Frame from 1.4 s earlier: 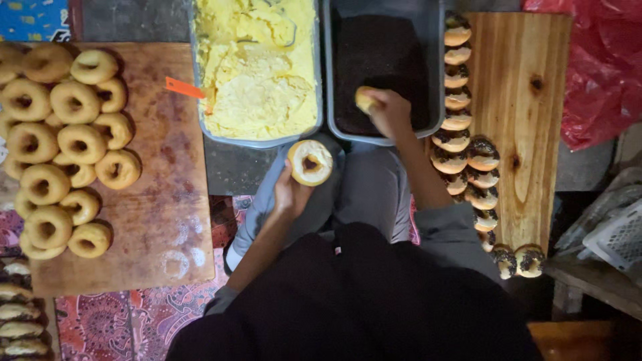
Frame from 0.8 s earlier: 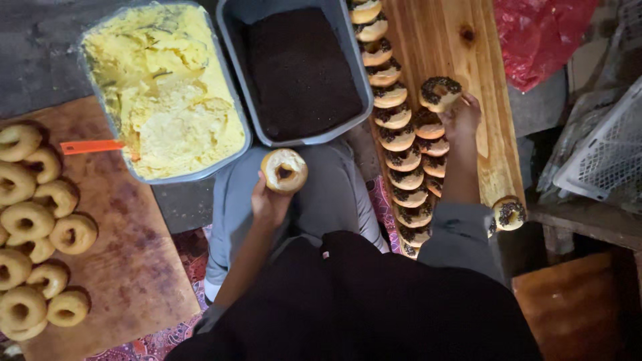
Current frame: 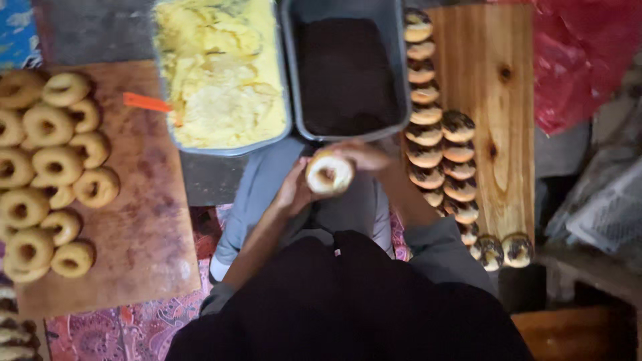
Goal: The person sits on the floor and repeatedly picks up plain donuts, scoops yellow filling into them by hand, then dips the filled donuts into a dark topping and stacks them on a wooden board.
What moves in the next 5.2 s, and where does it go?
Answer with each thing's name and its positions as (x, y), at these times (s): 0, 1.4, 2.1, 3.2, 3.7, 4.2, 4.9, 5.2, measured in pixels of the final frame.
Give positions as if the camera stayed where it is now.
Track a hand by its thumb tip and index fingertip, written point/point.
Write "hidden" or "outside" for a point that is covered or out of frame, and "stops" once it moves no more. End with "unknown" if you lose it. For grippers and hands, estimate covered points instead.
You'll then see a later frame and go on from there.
ring donut: (329, 174) (453, 106) stops
ring donut: (48, 126) (48, 126) (48, 126) (51, 120) (243, 197) (164, 212) (156, 165) (166, 123)
ring donut: (57, 165) (57, 165) (57, 165) (35, 126) (231, 205) (174, 190) (184, 176) (191, 172)
left hand: (301, 159)/(318, 161) (263, 155)/(281, 151) (161, 231)/(175, 222) (48, 129)/(23, 138) (219, 205)/(206, 199) (158, 193)/(158, 198) (147, 183)/(171, 163) (158, 184)/(174, 167)
right hand: (339, 146)/(326, 146) (478, 100)/(483, 90) (434, 114)/(471, 86) (414, 144)/(434, 134) (241, 179)/(237, 172) (180, 229)/(168, 203) (180, 179)/(165, 167) (174, 149)/(162, 134)

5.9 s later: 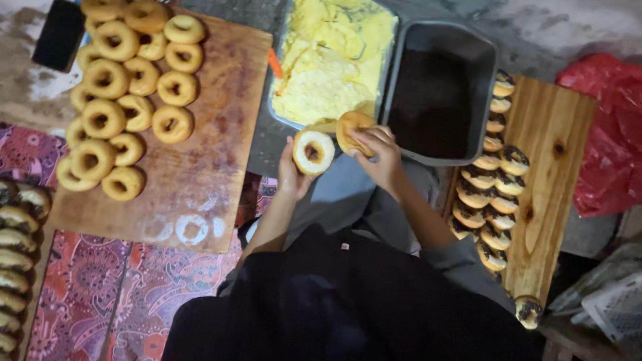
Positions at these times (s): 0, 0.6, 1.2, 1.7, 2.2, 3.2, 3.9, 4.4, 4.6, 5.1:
ring donut: (356, 132) (427, 132) (521, 156) (532, 136) (520, 138) stops
ring donut: (313, 152) (378, 178) (377, 170) (400, 159) (414, 180) (490, 153) (533, 122) (518, 117) stops
ring donut: (121, 183) (121, 183) (121, 183) (121, 183) (121, 183) (121, 183) (121, 183) (121, 183) (121, 183) (137, 172)
left hand: (289, 137)/(314, 133) (356, 160)/(373, 160) (352, 154)/(368, 156) (373, 146)/(391, 149) (402, 157)/(405, 162) (355, 154)/(369, 156) (318, 141)/(332, 145) (232, 180)/(238, 180) (158, 195)/(144, 204) (131, 171)/(107, 185)
right hand: (344, 160)/(341, 139) (427, 138)/(425, 123) (543, 165)/(539, 156) (550, 141)/(552, 140) (447, 159)/(432, 152) (511, 156)/(502, 145) (548, 128)/(549, 126) (495, 140)/(500, 135) (455, 148)/(456, 140) (422, 147)/(423, 139)

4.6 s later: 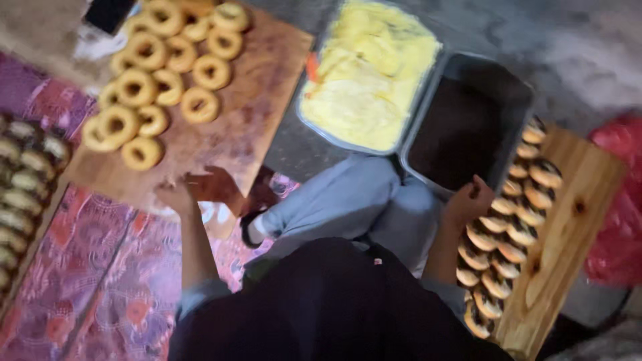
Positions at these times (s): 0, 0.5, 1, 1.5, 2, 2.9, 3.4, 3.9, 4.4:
ring donut: (116, 125) (116, 125) (171, 132) (324, 142) (323, 118) (345, 105) (350, 139) (400, 141) (422, 160)
ring donut: (141, 152) (162, 141) (230, 145) (306, 150) (308, 139) (320, 133) (326, 142) (347, 148) (348, 159)
left hand: (177, 169)/(162, 174) (157, 140)/(132, 148) (167, 128)/(130, 119) (297, 140)/(305, 134) (285, 125)/(307, 122) (295, 129)/(317, 124) (307, 132)/(329, 130) (325, 152)/(342, 144) (330, 160)/(353, 148)
right hand: (475, 185)/(478, 177) (443, 177)/(445, 169) (403, 173)/(408, 162) (324, 161)/(329, 143) (326, 138)/(323, 118) (339, 130)/(339, 110) (344, 163)/(343, 141) (412, 135)/(402, 128) (465, 162)/(433, 149)

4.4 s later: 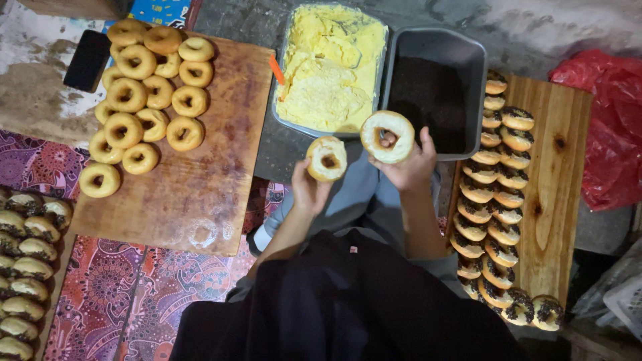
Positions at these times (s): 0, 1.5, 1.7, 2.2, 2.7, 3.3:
ring donut: (387, 136) (409, 128) (412, 140) (483, 142) (542, 110) (531, 100)
ring donut: (326, 158) (341, 172) (359, 186) (354, 180) (353, 182) (380, 194)
left hand: (306, 158)/(325, 144) (320, 166)/(340, 161) (339, 175)/(359, 173) (336, 171)/(355, 170) (333, 171)/(352, 171) (371, 171)/(376, 176)
right hand: (426, 129)/(394, 125) (402, 142)/(401, 122) (405, 151)/(402, 137) (500, 158)/(490, 142) (549, 122)/(556, 119) (424, 167)/(404, 171)

